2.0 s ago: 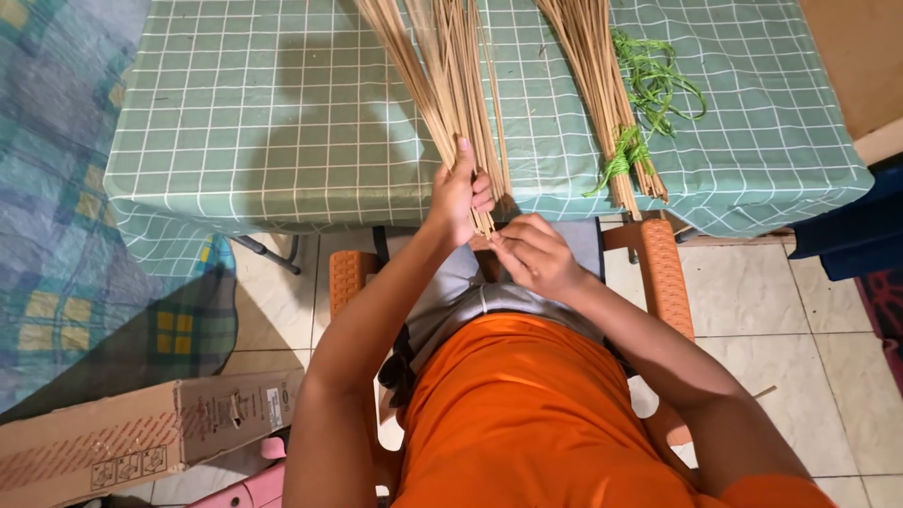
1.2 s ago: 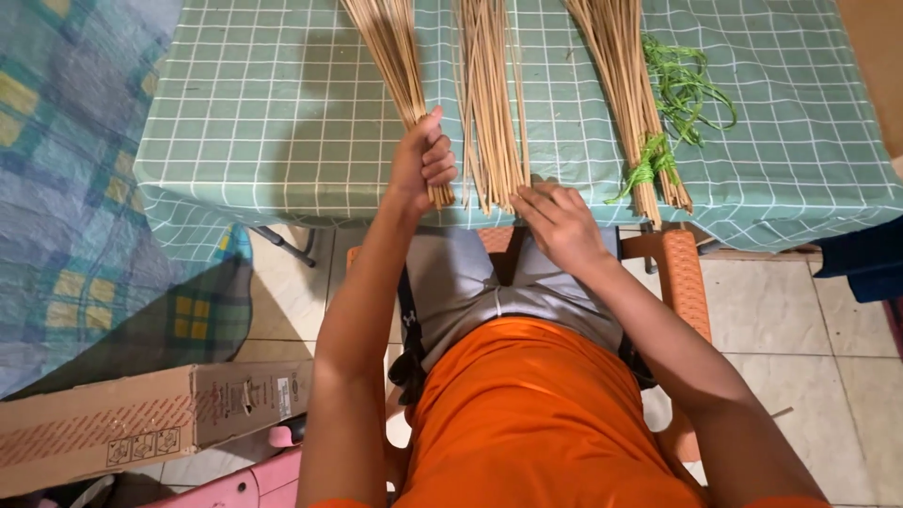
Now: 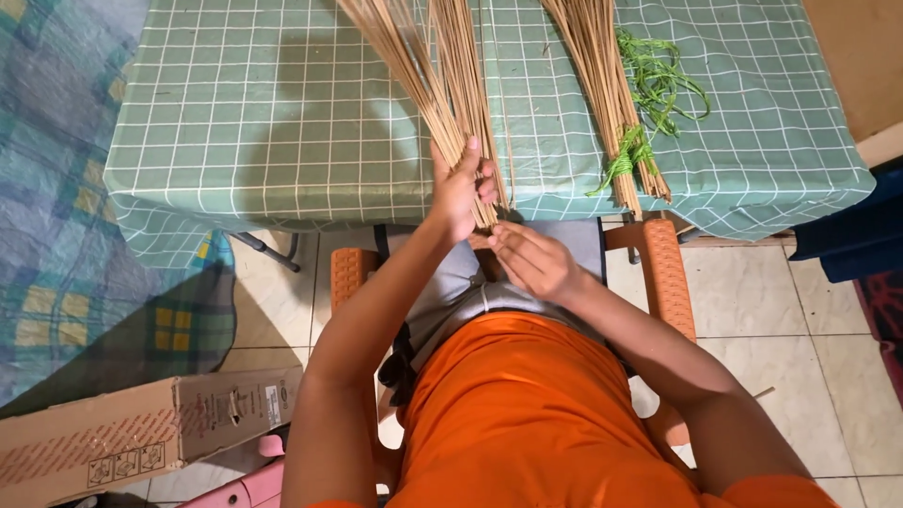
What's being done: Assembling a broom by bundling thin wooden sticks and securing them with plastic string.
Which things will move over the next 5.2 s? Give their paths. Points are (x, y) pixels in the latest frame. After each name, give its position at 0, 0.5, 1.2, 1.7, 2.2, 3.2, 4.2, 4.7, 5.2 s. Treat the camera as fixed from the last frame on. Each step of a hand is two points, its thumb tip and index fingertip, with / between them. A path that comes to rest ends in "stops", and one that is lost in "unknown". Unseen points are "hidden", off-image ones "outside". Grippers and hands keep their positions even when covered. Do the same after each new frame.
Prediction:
bundle of thin wooden sticks: (426, 92) (459, 98) (400, 93) (420, 96) (428, 84) (402, 71) (426, 71) (381, 62) (376, 63)
few thin wooden sticks: hidden hidden hidden (521, 90) (468, 137) hidden hidden hidden hidden
few thin wooden sticks: hidden hidden hidden hidden (498, 104) (500, 84) hidden hidden hidden
left hand: (472, 138)/(460, 132) (499, 146)/(490, 180) (447, 123)/(440, 155) (468, 132)/(462, 162) (476, 136)/(482, 155) (453, 125)/(454, 158) (472, 137)/(481, 153) (439, 121)/(442, 162) (438, 123)/(438, 148)
right hand: (494, 251)/(493, 251) (500, 238)/(507, 221) (509, 202)/(503, 195) (543, 196)/(545, 189) (500, 249)/(498, 244) (534, 204)/(532, 201) (490, 245)/(488, 228) (483, 241)/(478, 219) (513, 197)/(511, 189)

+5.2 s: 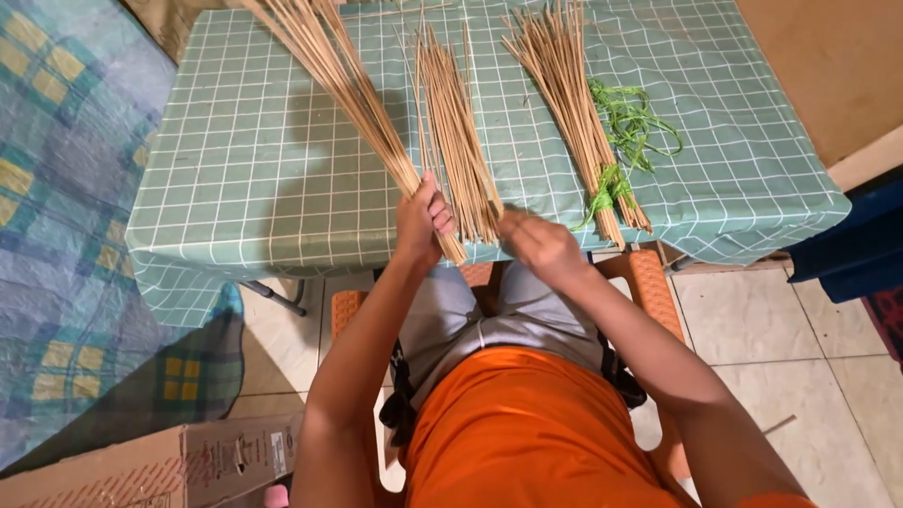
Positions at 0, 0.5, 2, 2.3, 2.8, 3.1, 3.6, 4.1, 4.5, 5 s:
bundle of thin wooden sticks: (371, 121) (411, 131) (398, 129) (394, 124) (416, 123) (420, 120) (379, 115) (388, 121) (390, 124) (386, 129)
few thin wooden sticks: (473, 141) (505, 115) hidden hidden hidden hidden hidden hidden hidden hidden
few thin wooden sticks: hidden hidden hidden (481, 134) (455, 145) hidden hidden hidden hidden hidden
left hand: (429, 170)/(431, 192) (460, 177)/(450, 187) (450, 171)/(447, 204) (452, 168)/(449, 201) (469, 182)/(472, 191) (465, 184)/(457, 194) (434, 167)/(437, 188) (442, 171)/(439, 200) (445, 173)/(443, 191) (441, 175)/(446, 180)
right hand: (504, 232)/(501, 225) (530, 229)/(533, 229) (498, 240)/(490, 232) (510, 231)/(507, 227) (498, 266)/(500, 270) (477, 293)/(474, 277) (489, 264)/(477, 241) (498, 239)/(496, 235) (521, 225)/(522, 224) (484, 269)/(489, 277)

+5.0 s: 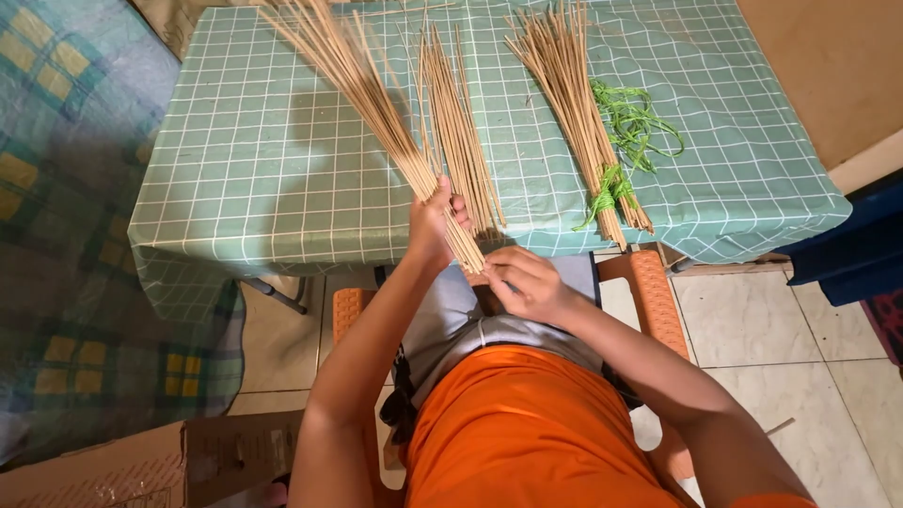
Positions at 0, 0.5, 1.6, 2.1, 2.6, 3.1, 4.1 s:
bundle of thin wooden sticks: (389, 130) (397, 134) (389, 142) (391, 144) (391, 144) (399, 146) (399, 146)
few thin wooden sticks: hidden hidden hidden (478, 140) (503, 132) hidden hidden
left hand: (444, 176)/(449, 181) (448, 176)/(451, 187) (439, 175)/(441, 177) (429, 166)/(432, 169) (446, 174)/(438, 170) (447, 171)/(442, 173) (487, 199)/(472, 207)
right hand: (486, 270)/(491, 278) (491, 269)/(486, 226) (495, 237)/(501, 234) (503, 237)/(497, 236) (528, 221)/(527, 220) (484, 255)/(489, 262) (481, 277)/(475, 246)

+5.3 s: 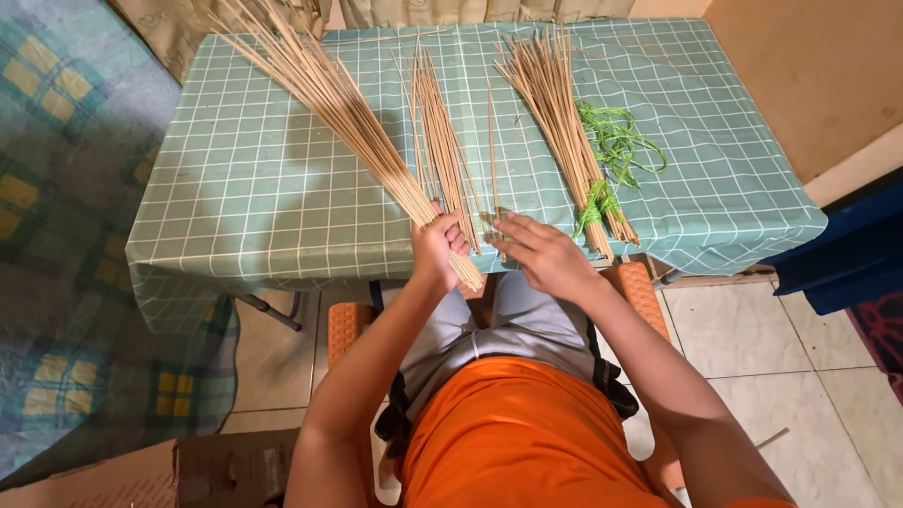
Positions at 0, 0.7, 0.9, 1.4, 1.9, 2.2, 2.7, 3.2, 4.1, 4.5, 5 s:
bundle of thin wooden sticks: (372, 145) (390, 145) (386, 146) (380, 149) (383, 149) (391, 155) (376, 154) (367, 156) (376, 160) (384, 161) (383, 161)
few thin wooden sticks: hidden hidden hidden hidden (492, 147) (434, 179) hidden hidden hidden hidden hidden
few thin wooden sticks: hidden hidden hidden hidden hidden hidden hidden hidden (473, 143) (430, 182) hidden
left hand: (459, 216)/(444, 215) (454, 197)/(445, 203) (445, 190)/(451, 214) (432, 179)/(435, 222) (435, 184)/(435, 212) (437, 189)/(445, 192) (430, 179)/(429, 203) (418, 177)/(415, 205) (427, 184)/(421, 205) (430, 184)/(443, 187) (423, 182)/(435, 206)
right hand: (512, 257)/(497, 249) (480, 292)/(472, 285) (476, 289)/(471, 277) (489, 261)/(477, 243) (514, 236)/(512, 230) (490, 274)/(496, 276) (467, 295)/(466, 293) (488, 250)/(467, 231) (521, 218)/(521, 220) (495, 258)/(501, 268) (470, 288)/(467, 279)

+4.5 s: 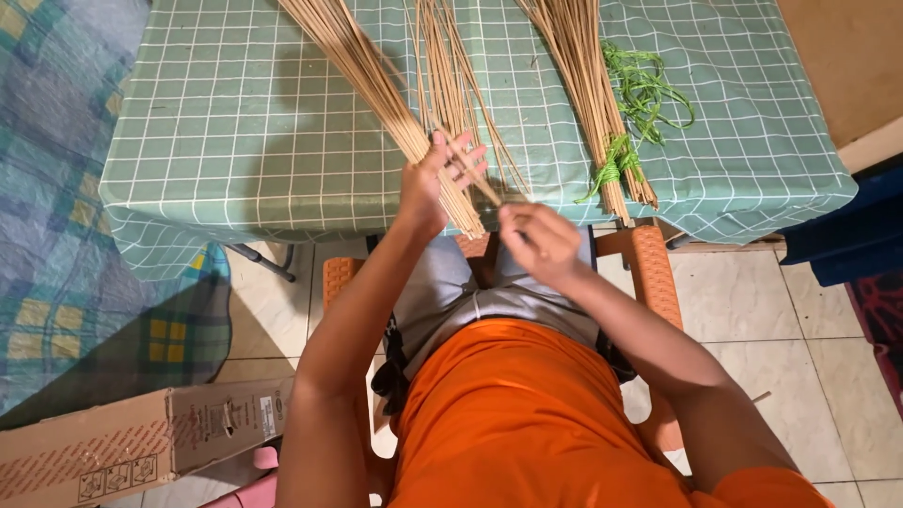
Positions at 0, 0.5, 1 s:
left hand: (438, 131)/(451, 136) (430, 129)/(442, 158) (460, 144)/(457, 180)
right hand: (504, 218)/(509, 228) (476, 249)/(475, 239) (482, 250)/(487, 226)

